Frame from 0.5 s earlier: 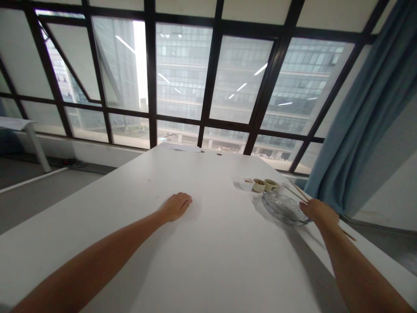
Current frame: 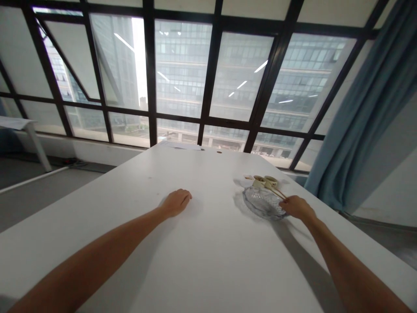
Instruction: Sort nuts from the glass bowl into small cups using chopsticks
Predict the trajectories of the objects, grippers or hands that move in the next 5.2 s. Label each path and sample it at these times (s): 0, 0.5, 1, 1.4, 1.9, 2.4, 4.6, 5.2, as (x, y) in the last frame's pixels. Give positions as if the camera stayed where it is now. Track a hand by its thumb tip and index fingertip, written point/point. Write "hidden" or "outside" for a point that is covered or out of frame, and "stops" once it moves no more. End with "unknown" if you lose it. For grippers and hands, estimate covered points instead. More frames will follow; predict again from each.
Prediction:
patterned glass bowl: (264, 203) (210, 197) (211, 196) (211, 197) (212, 197) (211, 197) hidden hidden
pair of wooden chopsticks: (276, 191) (256, 189) (243, 201) stops
left hand: (189, 196)/(191, 201) (193, 200)/(196, 189) (196, 204)/(196, 195) stops
right hand: (283, 204)/(283, 208) (260, 193)/(260, 196) (248, 195)/(251, 192) (244, 180)/(250, 177) (242, 180)/(247, 179) (239, 181)/(244, 177) unknown

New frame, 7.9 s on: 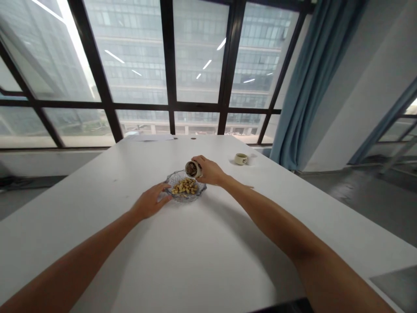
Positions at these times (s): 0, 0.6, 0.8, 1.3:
right hand: (198, 178)/(191, 161) (193, 172)/(182, 175) (196, 172)/(183, 170) (200, 174)/(188, 171)

